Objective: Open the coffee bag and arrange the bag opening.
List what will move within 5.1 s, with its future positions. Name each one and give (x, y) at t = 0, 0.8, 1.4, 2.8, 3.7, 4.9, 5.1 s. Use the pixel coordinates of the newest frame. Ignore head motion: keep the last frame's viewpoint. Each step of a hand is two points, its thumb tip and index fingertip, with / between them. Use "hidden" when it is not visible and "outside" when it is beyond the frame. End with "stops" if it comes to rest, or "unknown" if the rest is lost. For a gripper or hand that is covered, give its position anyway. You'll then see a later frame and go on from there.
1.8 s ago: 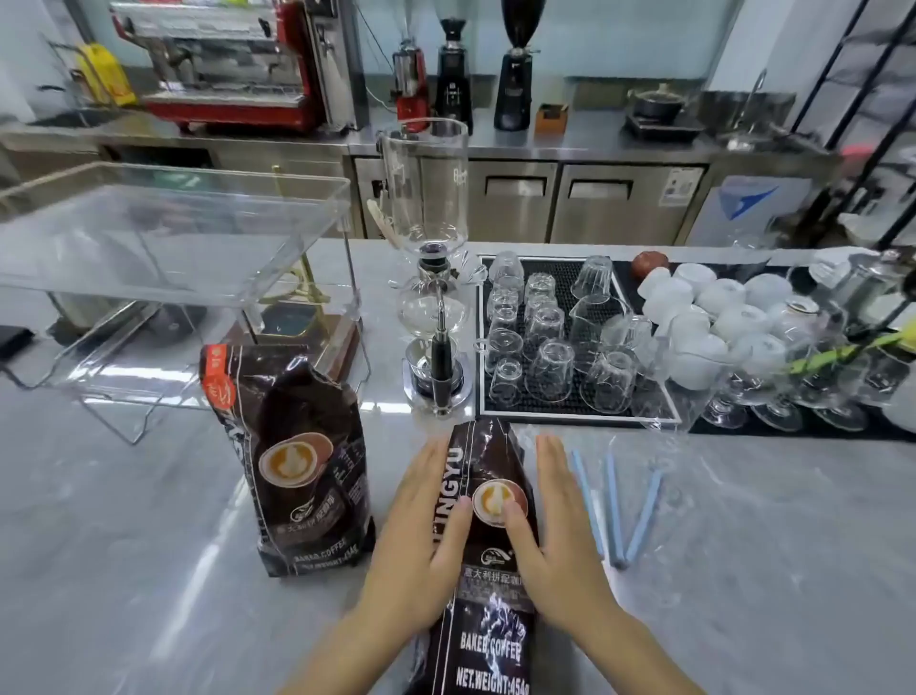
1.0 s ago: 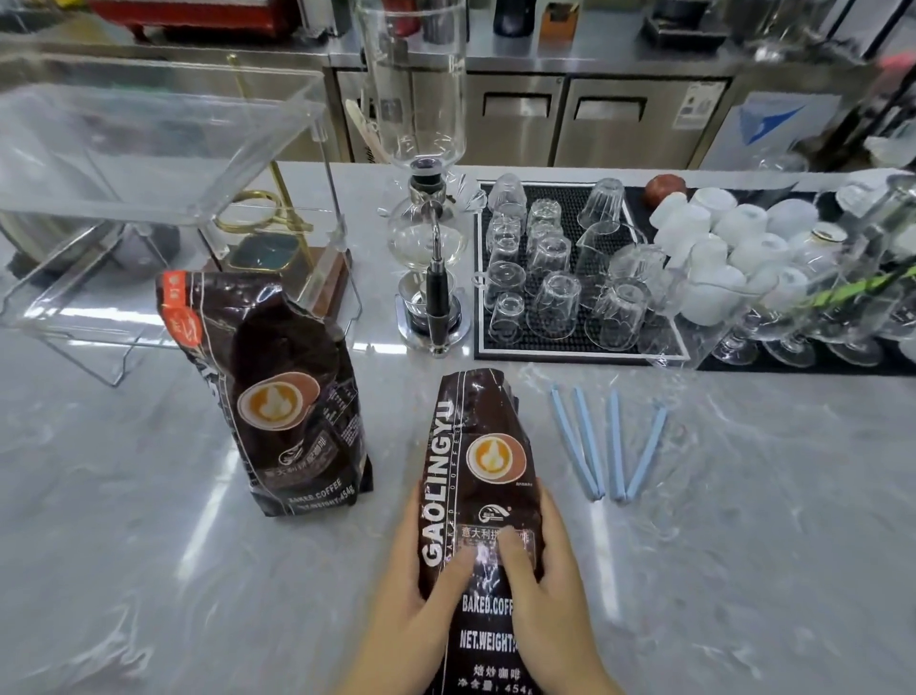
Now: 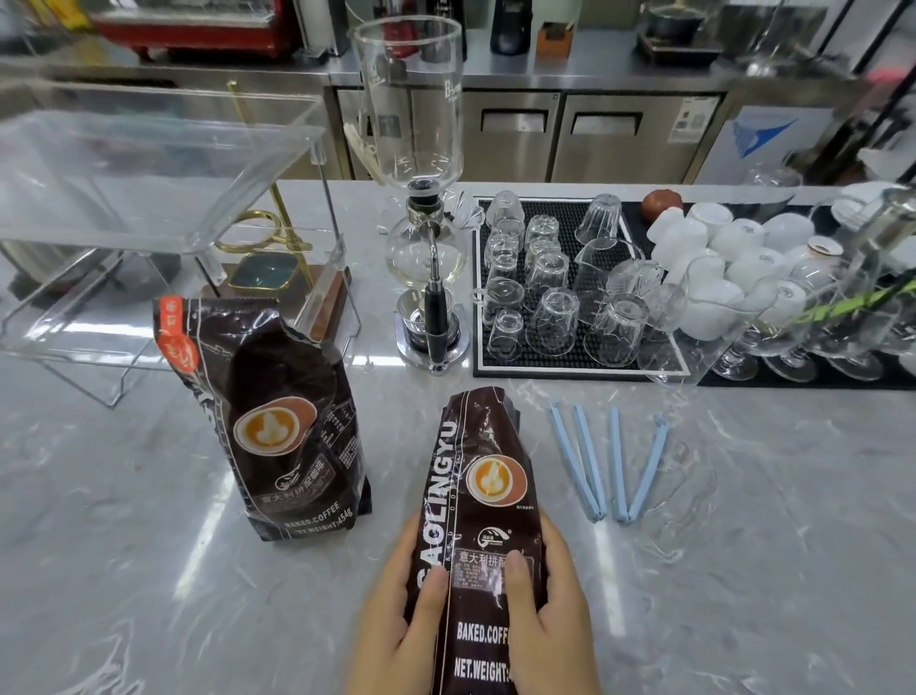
dark brown coffee bag: (479, 547) (498, 513) (505, 525) (517, 535) (519, 542) (536, 549) (544, 548)
left hand: (451, 574)/(444, 512) (482, 522)/(428, 480) (479, 506)/(419, 465) (519, 494)/(491, 474) (502, 488)/(486, 456) (524, 501)/(514, 493) (531, 500)/(522, 489)
right hand: (507, 556)/(522, 503) (515, 520)/(568, 479) (501, 542)/(578, 446) (613, 504)/(626, 393) (610, 509)/(609, 461) (596, 462)/(588, 452) (621, 446)/(618, 454)

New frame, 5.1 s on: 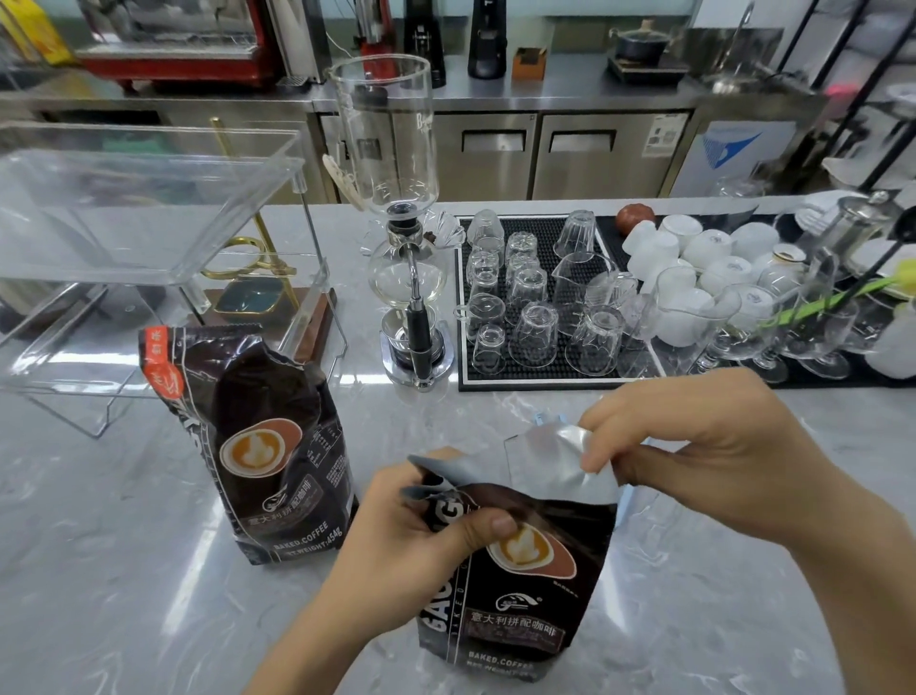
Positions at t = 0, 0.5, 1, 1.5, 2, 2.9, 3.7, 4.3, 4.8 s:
dark brown coffee bag: (518, 552) (507, 553) (509, 547) (496, 519) (488, 504) (488, 501) (478, 517) stops
left hand: (509, 508)/(501, 498) (497, 503)/(500, 469) (508, 491)/(499, 473) (495, 473)/(452, 430) (505, 480)/(483, 462) (465, 481)/(476, 497) (453, 464)/(463, 500) (470, 442)/(464, 429) (446, 431)/(458, 432)
right hand: (592, 451)/(589, 459) (597, 491)/(604, 501) (567, 484)/(577, 454) (590, 464)/(527, 415) (504, 462)/(496, 451) (508, 484)/(489, 476) (500, 475)/(483, 481) (476, 435)/(479, 419) (497, 421)/(480, 408)

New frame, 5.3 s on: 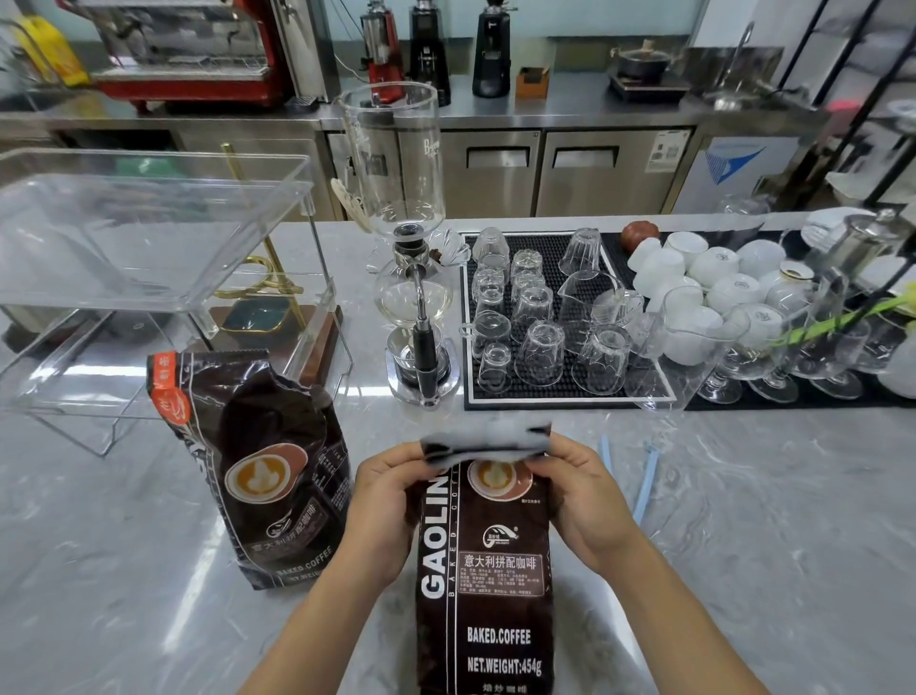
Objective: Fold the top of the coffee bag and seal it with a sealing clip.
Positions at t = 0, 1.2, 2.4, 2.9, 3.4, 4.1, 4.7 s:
dark brown coffee bag: (487, 559) (488, 580) (504, 599) (499, 592) (498, 587) (501, 599) (493, 597)
left hand: (437, 473)/(455, 450) (487, 471)/(472, 453) (482, 534)/(487, 540) (449, 533)/(452, 539) (474, 547)/(478, 531) (483, 580)/(482, 551) (454, 575)/(462, 543)
right hand: (519, 457)/(497, 443) (487, 473)/(493, 465) (519, 529)/(529, 541) (558, 531)/(572, 541) (529, 567)/(530, 537) (526, 570)/(535, 567) (522, 560)/(517, 543)

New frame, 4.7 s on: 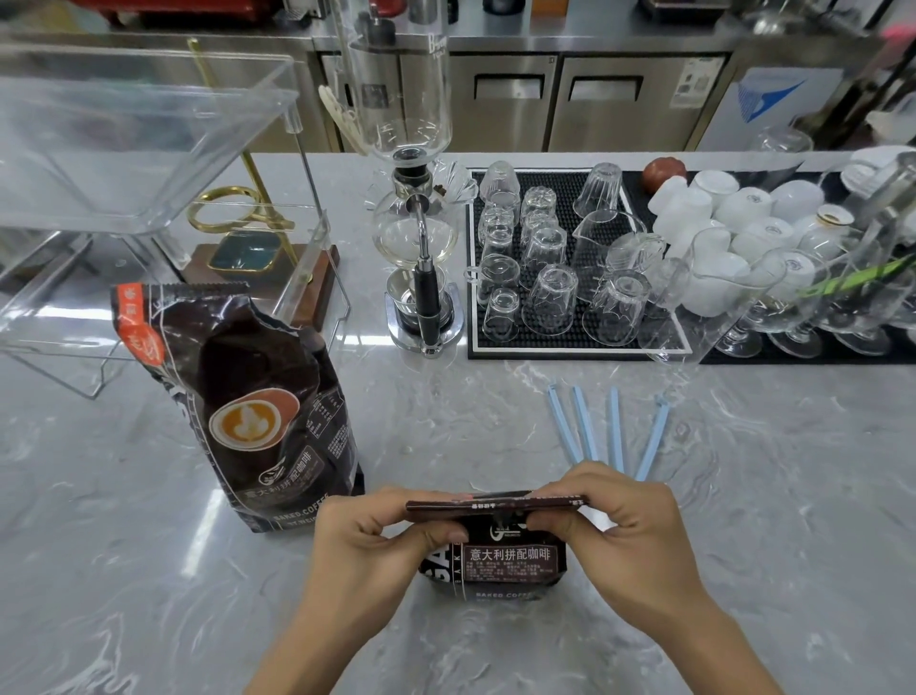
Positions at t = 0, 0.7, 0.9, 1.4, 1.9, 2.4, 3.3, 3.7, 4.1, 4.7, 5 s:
light blue sealing clip: (574, 426) (574, 426) (574, 426) (574, 426) (574, 426) (579, 437) hidden hidden (556, 524) (526, 527) (525, 535)
left hand: (456, 527)/(464, 495) (453, 519)/(456, 488) (457, 506)/(459, 483) (438, 491)/(439, 482) (437, 486)/(439, 482) (436, 483)/(437, 474) (434, 488)/(435, 476) (438, 501)/(433, 475) (432, 497)/(428, 476) (437, 506)/(417, 466) (456, 510)/(426, 475)
right hand: (527, 513)/(523, 497) (545, 513)/(538, 504) (547, 517)/(537, 508) (601, 479)/(561, 467) (572, 467)/(584, 451) (574, 463)/(578, 466) (567, 492)/(561, 469) (568, 502)/(573, 428) (545, 494)/(559, 427) (523, 495)/(540, 427) (519, 497)/(535, 442)

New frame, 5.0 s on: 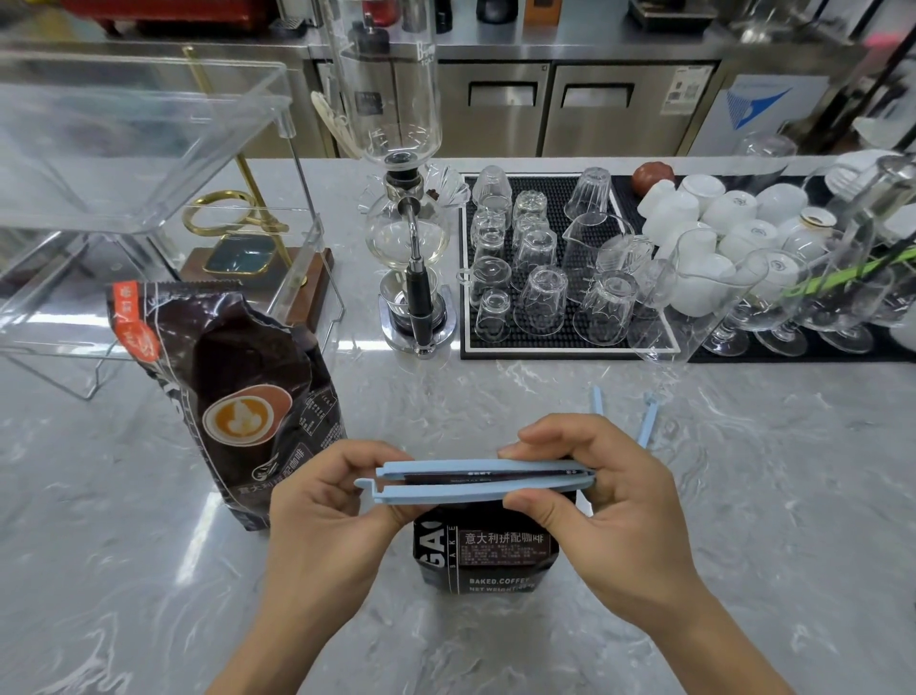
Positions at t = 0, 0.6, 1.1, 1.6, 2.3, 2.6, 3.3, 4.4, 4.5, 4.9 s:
light blue sealing clip: (479, 480) (477, 486) (471, 488) (457, 496) (470, 498) (471, 497) (472, 475) (474, 463) (474, 467) (480, 480)
left hand: (445, 502)/(416, 468) (417, 503)/(408, 452) (413, 492)/(413, 470) (415, 482)/(412, 474) (472, 507)/(445, 479) (473, 501)/(446, 476) (458, 510)/(445, 471) (441, 506)/(438, 493) (449, 507)/(436, 496) (431, 562)/(420, 508)
right hand: (506, 487)/(521, 433) (507, 491)/(535, 433) (513, 494)/(538, 433) (511, 500)/(534, 439) (504, 499)/(535, 463) (503, 493)/(553, 479) (510, 509)/(516, 462) (520, 500)/(506, 483) (527, 495)/(507, 480) (550, 549)/(542, 490)

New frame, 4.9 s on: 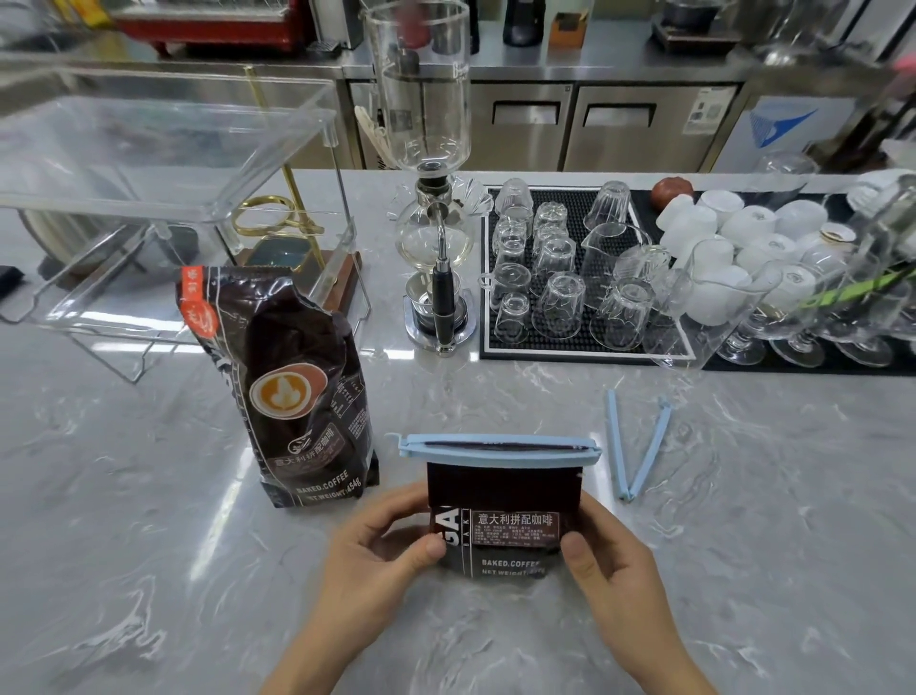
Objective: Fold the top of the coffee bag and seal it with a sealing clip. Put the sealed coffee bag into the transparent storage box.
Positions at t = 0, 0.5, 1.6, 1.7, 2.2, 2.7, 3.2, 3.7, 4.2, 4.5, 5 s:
dark brown coffee bag: (502, 513) (501, 501) (393, 507) (361, 510) (192, 508) (99, 472) (81, 417) (24, 340) (46, 281) (47, 246) (91, 237)
light blue sealing clip: (499, 450) (494, 427) (385, 421) (353, 421) (195, 413) (104, 376) (83, 292) (64, 238) (46, 184) (39, 156) (93, 170)
left hand: (449, 539)/(438, 491) (448, 564)/(433, 499) (318, 598)/(296, 518) (279, 606)/(258, 525) (70, 607)/(64, 518) outside outside (3, 463)/outside (59, 387)/outside (53, 335)/outside (68, 317)/(30, 242)
right hand: (562, 529)/(555, 480) (543, 576)/(554, 506) (443, 581)/(446, 504) (412, 585)/(409, 506) (258, 592)/(252, 508) (176, 558)/(134, 477) (137, 516)/(123, 438) (66, 411)/(71, 330) (60, 381)/(62, 261) (64, 322)/(77, 236) (99, 301)/(92, 265)

